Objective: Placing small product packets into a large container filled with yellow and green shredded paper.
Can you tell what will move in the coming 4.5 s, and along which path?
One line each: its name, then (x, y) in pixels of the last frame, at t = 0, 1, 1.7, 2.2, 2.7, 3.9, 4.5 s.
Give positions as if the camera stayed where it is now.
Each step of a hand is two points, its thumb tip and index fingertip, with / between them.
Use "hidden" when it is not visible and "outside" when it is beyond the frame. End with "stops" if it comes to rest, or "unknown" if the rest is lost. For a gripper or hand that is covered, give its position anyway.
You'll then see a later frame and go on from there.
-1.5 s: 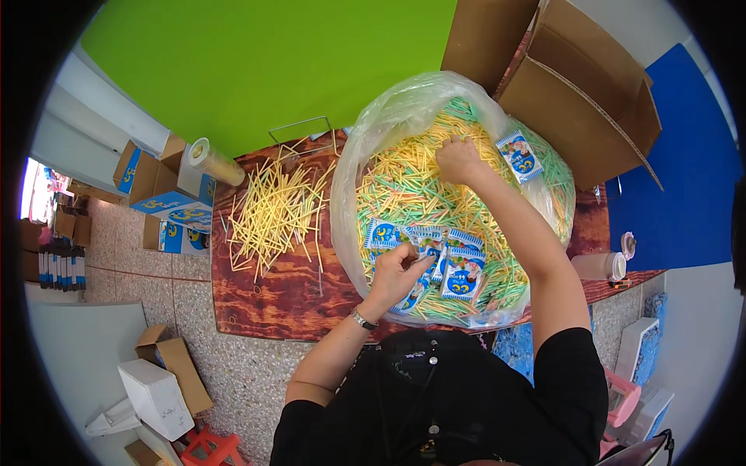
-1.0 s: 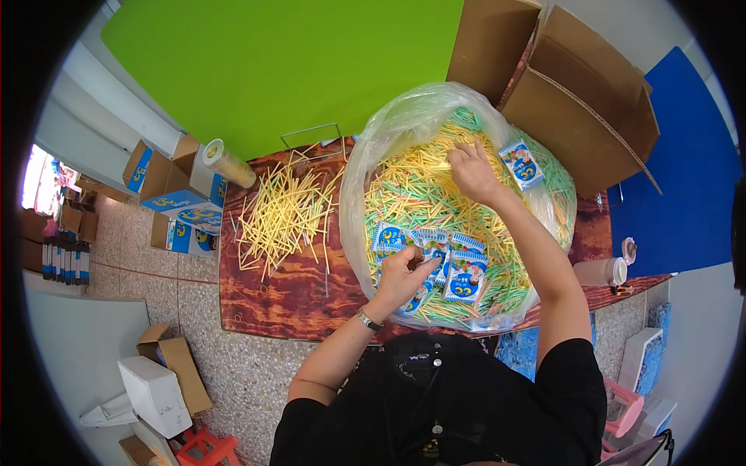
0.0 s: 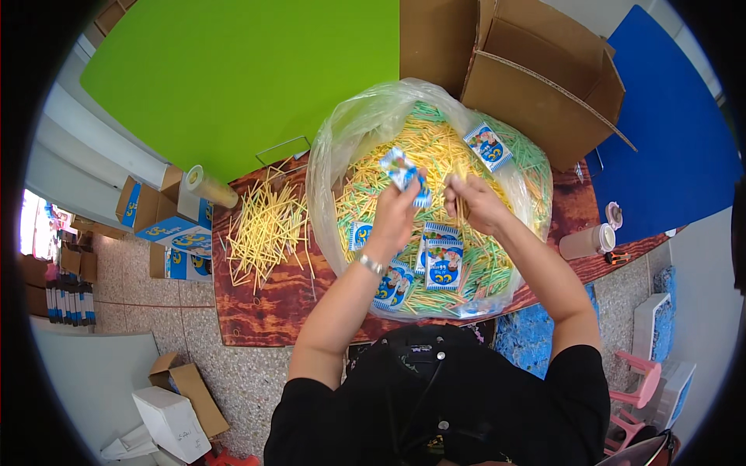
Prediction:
blue and white snack packet: (406, 177) (403, 235) (385, 254) (378, 287) (386, 283) (377, 287) (377, 287)
bunch of yellow candy sticks: (458, 200) (436, 214) (405, 239) hidden hidden hidden hidden
left hand: (419, 181)/(426, 171) (410, 230)/(408, 218) (409, 249)/(406, 229) (381, 295)/(370, 269) (400, 300)/(399, 274) (359, 254)/(359, 250) (402, 259)/(400, 251)
right hand: (450, 179)/(442, 188) (451, 224)/(459, 208) (429, 235)/(420, 225) (408, 279)/(409, 275) (428, 236)/(424, 227) (395, 237)/(377, 215) (452, 240)/(457, 227)

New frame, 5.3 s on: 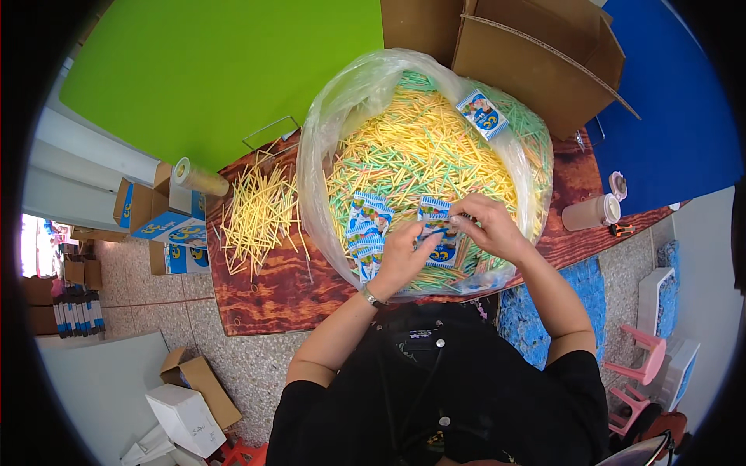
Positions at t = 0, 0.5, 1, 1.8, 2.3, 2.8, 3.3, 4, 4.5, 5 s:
blue and white snack packet: (438, 236) (429, 217) (414, 227) (408, 239) (410, 243) (424, 221) (408, 205) (398, 211) (389, 265) (391, 268)
bunch of yellow candy sticks: hidden hidden hidden hidden hidden (481, 144) (433, 186) (406, 204) hidden hidden
left hand: (438, 237)/(434, 222) (430, 232)/(412, 238) (420, 238)/(404, 242) (426, 242)/(407, 249) (428, 244)/(408, 252) (425, 231)/(412, 235) (417, 219)/(404, 208) (407, 217)/(394, 203) (396, 275)/(386, 260) (392, 265)/(375, 257)
right hand: (453, 222)/(455, 214) (436, 212)/(433, 200) (459, 139)/(449, 127) (445, 153)/(451, 136) (453, 144)/(454, 135) (474, 142)/(466, 147) (447, 194)/(451, 181) (434, 202)/(427, 186) (406, 263)/(400, 249) (454, 221)/(461, 201)

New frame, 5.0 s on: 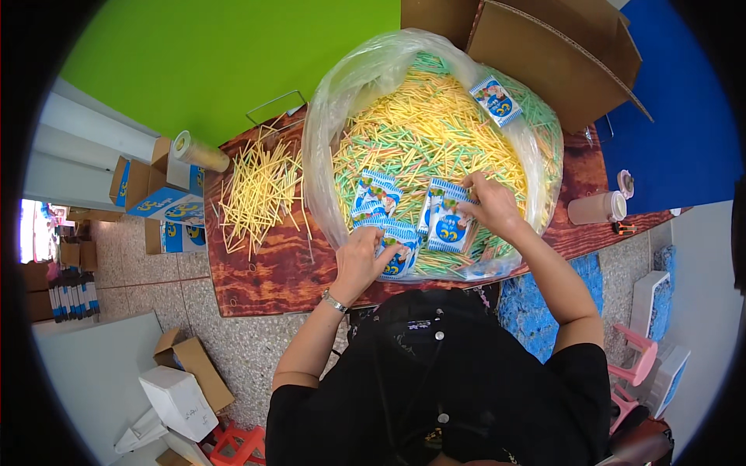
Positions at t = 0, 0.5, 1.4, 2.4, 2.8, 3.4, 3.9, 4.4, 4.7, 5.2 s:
blue and white snack packet: (450, 224) (447, 209) (413, 198) (422, 143) (422, 155) (406, 181) (404, 181) (401, 169) (395, 202) (395, 250)
bunch of yellow candy sticks: hidden hidden hidden (476, 157) (477, 166) (430, 162) (433, 172) hidden hidden hidden
left hand: (396, 247)/(380, 239) (447, 217)/(442, 203) (418, 211)/(408, 216) (424, 149)/(430, 144) (423, 164)/(426, 161) (419, 191)/(400, 180) (418, 195)/(405, 174) (416, 190)/(401, 175) (410, 215)/(393, 197) (402, 275)/(385, 234)
right hand: (462, 206)/(469, 186) (461, 202)/(463, 193) (443, 140)/(445, 126) (466, 150)/(463, 163) (467, 161)/(461, 170) (451, 169)/(406, 135) (453, 185)/(416, 151) (449, 175)/(388, 117) (432, 194)/(409, 168) (424, 241)/(422, 224)

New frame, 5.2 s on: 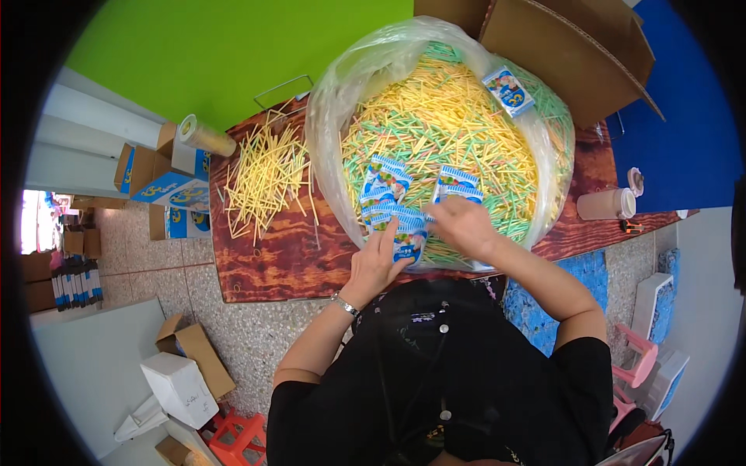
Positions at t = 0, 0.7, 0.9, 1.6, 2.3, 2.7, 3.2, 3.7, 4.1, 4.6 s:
blue and white snack packet: (458, 196) (464, 209) (458, 202) (416, 185) (419, 182) (442, 121) (437, 143) (431, 160) (418, 159) (417, 168)
bunch of yellow candy sticks: hidden hidden hidden hidden (479, 92) (488, 139) (492, 135) (463, 139) (452, 151) (449, 158)
left hand: (410, 261)/(395, 219) (407, 242)/(380, 198) (432, 226)/(417, 187) (421, 193)/(408, 201) (416, 188)/(412, 187) (441, 126)/(448, 121) (434, 156)/(421, 158) (434, 176)/(415, 158) (427, 170)/(408, 149) (420, 173)/(410, 153)
right hand: (434, 228)/(434, 210) (485, 197)/(484, 185) (475, 200)/(470, 188) (457, 114)/(459, 110) (472, 104)/(474, 102) (486, 132)/(472, 139) (489, 140)/(478, 143) (474, 149)/(431, 107) (473, 157)/(423, 108) (477, 169)/(427, 127)

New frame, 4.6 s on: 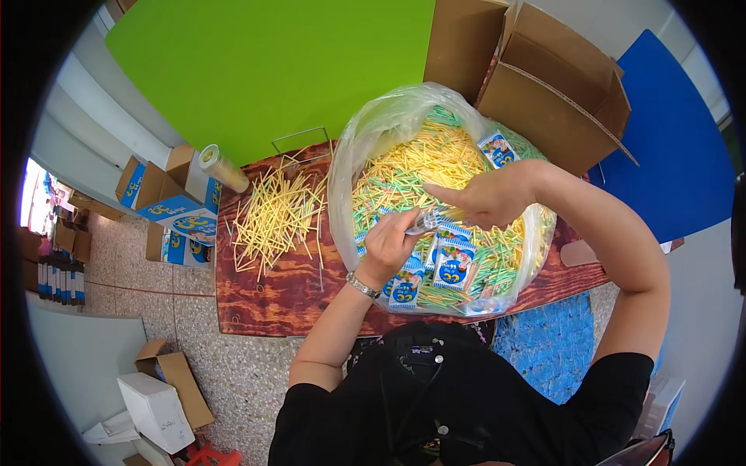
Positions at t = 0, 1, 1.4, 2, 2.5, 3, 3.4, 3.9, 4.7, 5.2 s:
blue and white snack packet: (423, 221) (411, 256) (402, 285) (404, 288) stops
blue and white snack packet: (452, 266) (452, 266) (450, 266) (450, 255) (426, 249) (417, 247) (417, 242) (461, 165) (435, 210) (429, 209)
bunch of yellow candy sticks: hidden hidden hidden hidden hidden hidden hidden (484, 197) (463, 189) (453, 196)
left hand: (422, 226)/(416, 209) (402, 262)/(400, 250) (401, 296)/(386, 293) (445, 267)/(436, 248) (431, 250)/(420, 248) (417, 245)/(412, 247) (414, 244)/(411, 242) (459, 167)/(465, 164) (439, 224)/(424, 214) (433, 224)/(416, 198)
right hand: (471, 223)/(430, 187) (431, 257)/(411, 221) (464, 248)/(473, 235) (476, 248)/(477, 239) (455, 193)/(452, 189) (447, 187)/(451, 181) (455, 171)/(460, 170) (476, 189)/(473, 198) (472, 200)/(448, 175) (471, 206)/(439, 172)

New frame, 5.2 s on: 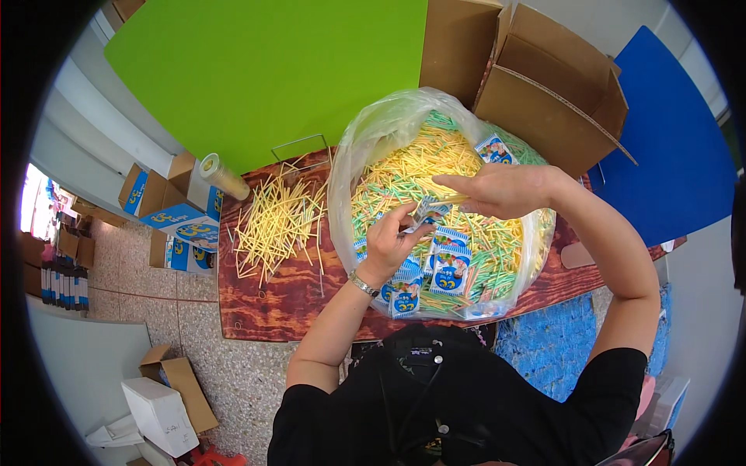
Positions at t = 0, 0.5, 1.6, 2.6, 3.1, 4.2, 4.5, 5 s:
blue and white snack packet: (425, 214) (423, 212) (438, 211) (421, 247) (400, 288) (407, 298) stops
blue and white snack packet: (449, 273) (449, 273) (449, 273) (449, 273) (447, 272) (440, 251) (422, 241) (419, 244)
left hand: (430, 229)/(413, 204) (427, 226)/(410, 202) (446, 217)/(439, 200) (409, 257)/(409, 251) (405, 303)/(393, 270) (440, 261)/(430, 262) (417, 249)/(412, 250) (415, 247)/(409, 251)
right hand: (466, 211)/(434, 178) (464, 214)/(439, 178) (465, 212)/(416, 167) (449, 250)/(446, 246) (453, 250)/(459, 239) (448, 247)/(447, 235) (446, 183)/(448, 177) (447, 190)/(449, 183)

